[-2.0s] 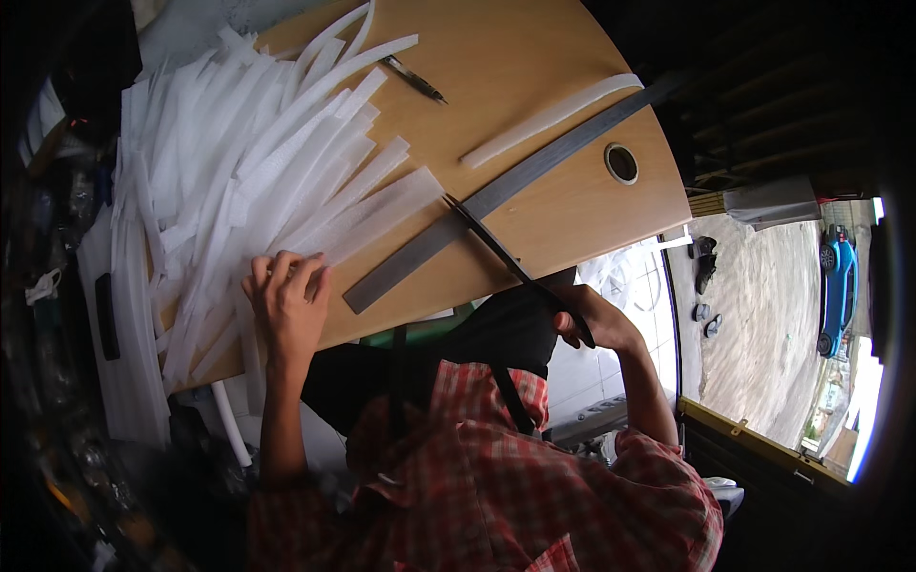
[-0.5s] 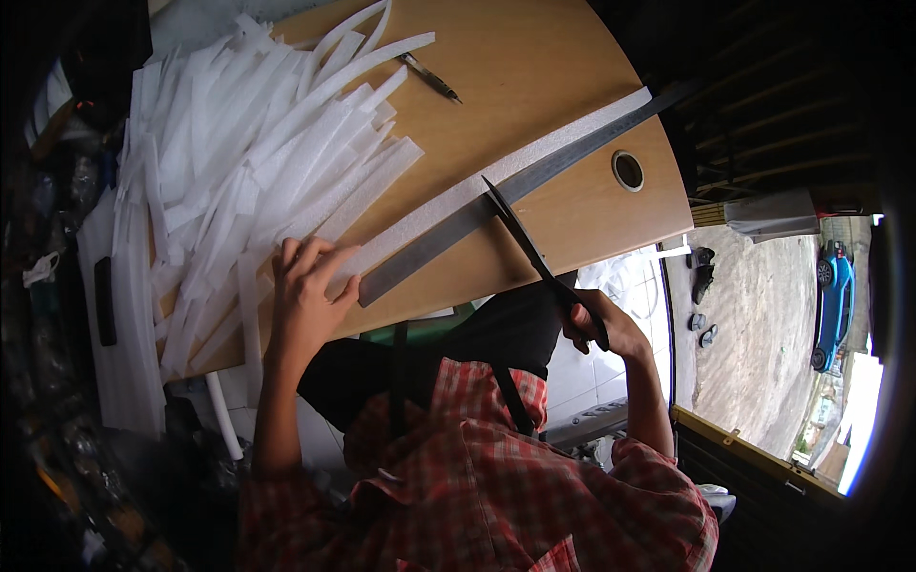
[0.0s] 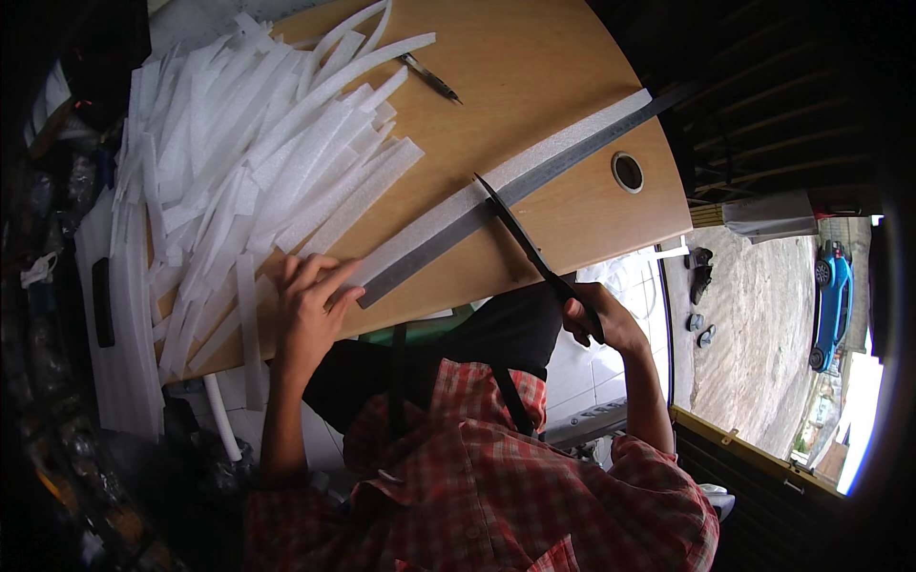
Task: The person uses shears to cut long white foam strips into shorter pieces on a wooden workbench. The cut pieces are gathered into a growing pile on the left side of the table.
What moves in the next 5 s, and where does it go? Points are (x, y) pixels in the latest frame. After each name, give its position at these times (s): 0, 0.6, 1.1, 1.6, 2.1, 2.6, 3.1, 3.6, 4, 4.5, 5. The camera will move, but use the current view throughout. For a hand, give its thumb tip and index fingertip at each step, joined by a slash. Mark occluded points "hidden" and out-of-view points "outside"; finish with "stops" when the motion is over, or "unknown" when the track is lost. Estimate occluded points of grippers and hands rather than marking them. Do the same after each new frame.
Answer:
narrow white foam strip: (495, 179) (559, 138) (559, 138) (564, 133) (537, 151) (517, 162) (513, 167) (580, 129) (590, 121) (555, 116) (533, 152)
short white foam piece: hidden (393, 226) (392, 208) (374, 219) (374, 219) (374, 219) (374, 219) hidden hidden hidden hidden
short white foam piece: hidden hidden hidden hidden hidden hidden hidden (377, 223) (336, 252) (336, 252) hidden
left hand: (357, 293)/(355, 263) (321, 270)/(320, 251) (337, 220)/(335, 216) (476, 175)/(466, 165) (410, 220)/(406, 215) (344, 268)/(340, 266) (349, 267)/(347, 263) (292, 206)/(289, 194) (486, 176)/(479, 165) (450, 202)/(446, 184) (400, 243)/(401, 214)
right hand: (569, 304)/(560, 317) (551, 312)/(559, 323) (580, 332)/(572, 342) (578, 320)/(569, 338) (577, 311)/(572, 331) (573, 299)/(571, 323) (569, 304)/(575, 323) (570, 325)/(561, 336) (579, 324)/(569, 341) (569, 299)/(556, 315) (565, 299)/(547, 300)

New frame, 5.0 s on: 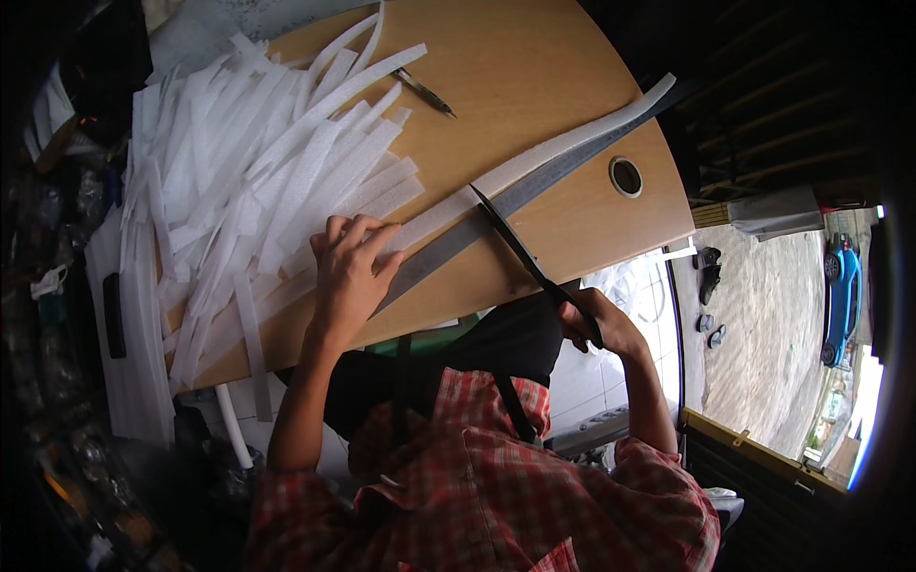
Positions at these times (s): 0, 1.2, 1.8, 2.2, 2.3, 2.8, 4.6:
narrow white foam strip: (527, 162) (502, 181) (477, 198) stops
short white foam piece: (255, 347) (255, 347) (273, 386) (255, 403) (236, 396) (243, 306) hidden
left hand: (399, 256)/(398, 228) (348, 291)/(359, 272) (268, 368)/(237, 373) (283, 387)/(272, 382) (266, 384)/(241, 376) (258, 306)/(214, 282) unknown
right hand: (562, 308)/(547, 308) (557, 307)/(554, 311) (565, 311)/(571, 318) (569, 305)/(577, 317) (568, 305)/(575, 317) (560, 307)/(563, 315) (568, 341)/(568, 352)

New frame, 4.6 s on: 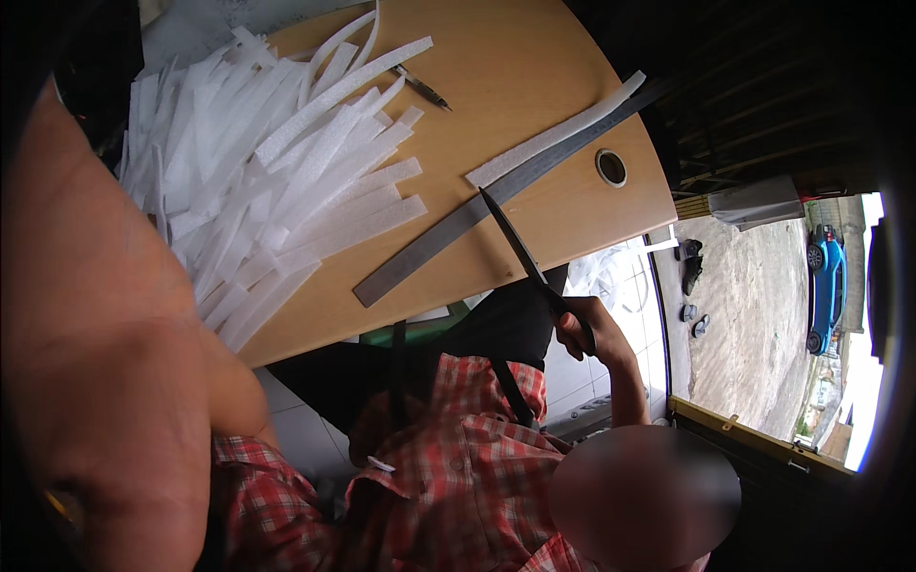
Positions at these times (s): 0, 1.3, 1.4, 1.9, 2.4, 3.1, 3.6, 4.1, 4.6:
black shears: (538, 279) (537, 278) (533, 274) (526, 255) (530, 257) (528, 258) (527, 262) (536, 299) (539, 288)
narrow white foam strip: (561, 133) (540, 134) (525, 143) (475, 172) (476, 186) (469, 187) (528, 133) (525, 132) (475, 143)
right hand: (563, 319)/(562, 332) (577, 315)/(563, 335) (568, 310)/(561, 332) (559, 286)/(531, 284) (557, 287)/(530, 265) (545, 290)/(535, 288) (557, 302)/(538, 300) (577, 343)/(562, 353) (580, 329)/(564, 340)

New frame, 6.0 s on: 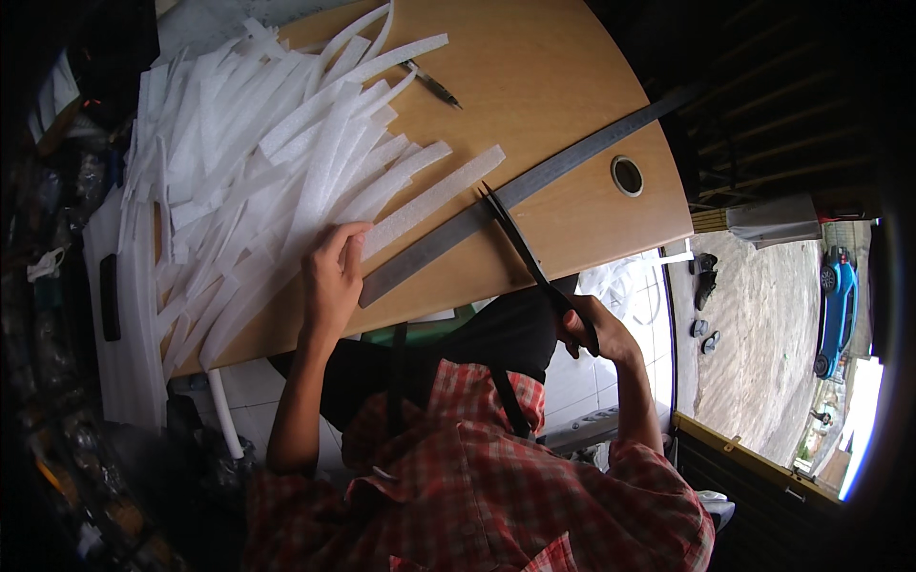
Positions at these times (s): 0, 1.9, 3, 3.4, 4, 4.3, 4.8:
black shears: (541, 280) (602, 294) (556, 306) (551, 305) (601, 317) (625, 323) (557, 335)
narrow white foam strip: (432, 199) (478, 159) (396, 217) stops
left hand: (358, 236)/(366, 228) (450, 204)/(459, 173) (578, 265)/(616, 228) (580, 267)/(617, 229) (584, 262)/(621, 227) stops
right hand: (568, 320)/(543, 303) (622, 355)/(578, 346) (542, 314)/(563, 328) (537, 315)/(552, 324) (595, 328)/(588, 344) (617, 335)/(610, 357) (540, 337)/(561, 359)

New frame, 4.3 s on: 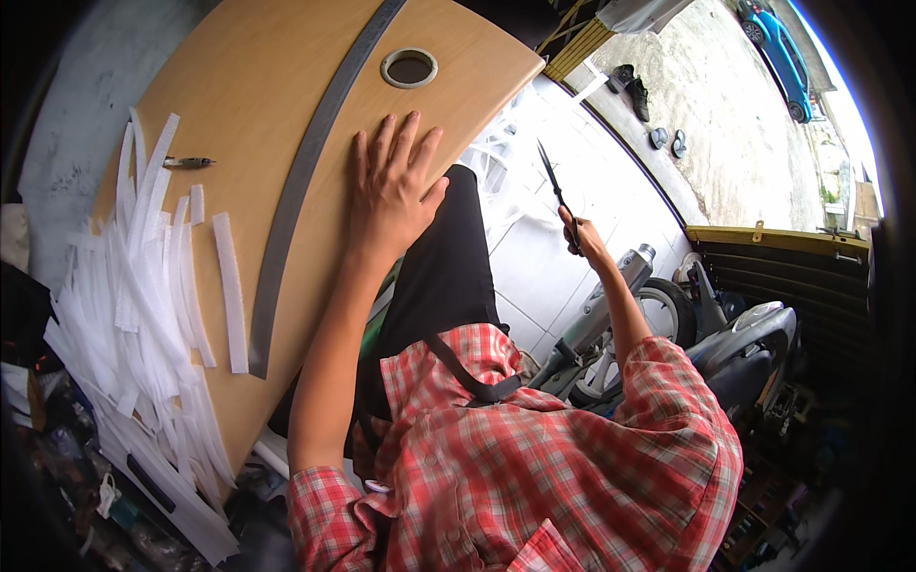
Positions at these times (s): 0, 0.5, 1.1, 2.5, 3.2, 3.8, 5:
black shears: (558, 193) (512, 240) (498, 240) (489, 112) hidden outside outside
wide white foam strip: hidden hidden hidden outside outside (345, 19) (290, 24)
left hand: (440, 176)/(437, 128) (436, 179)/(435, 130) (439, 186)/(441, 133) (353, 13)/(305, 0) (159, 196)/(180, 196) (232, 238)/(227, 222) (221, 308)/(210, 284)
right hand: (557, 210)/(567, 235) (495, 254)/(531, 258) (487, 250)/(511, 258) (537, 197)/(511, 190) unknown

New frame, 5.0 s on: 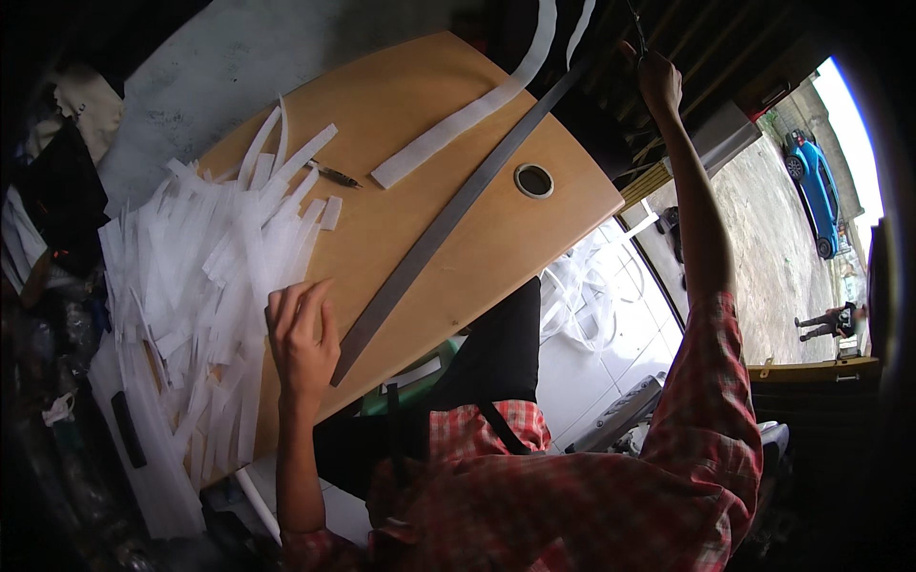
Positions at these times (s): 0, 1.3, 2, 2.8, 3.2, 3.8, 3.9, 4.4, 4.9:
black shears: (640, 37) (607, 165) (489, 321) (498, 309) (480, 305) (473, 297) (474, 299) (459, 334) (430, 367)
wide white foam strip: (479, 109) (412, 199) (376, 241) (419, 198) (420, 210) (413, 208) (439, 170) stops
short wide white foam piece: hidden hidden hidden hidden hidden hidden (358, 288) (279, 289) (297, 267)
left hand: (324, 306)/(326, 281) (340, 330)/(350, 308) (325, 359)/(333, 342) (369, 293)/(364, 274) (372, 301)/(369, 284) (366, 304)/(362, 284) (352, 311)/(345, 288) (287, 306)/(288, 323) (313, 285)/(310, 294)
right hand: (622, 44)/(643, 63) (639, 152)/(601, 184) (539, 343)/(533, 360) (538, 332)/(548, 353) (508, 325)/(502, 329) (488, 325)/(505, 327) (491, 331)/(504, 330) (488, 381)/(493, 373) (463, 426)/(476, 402)

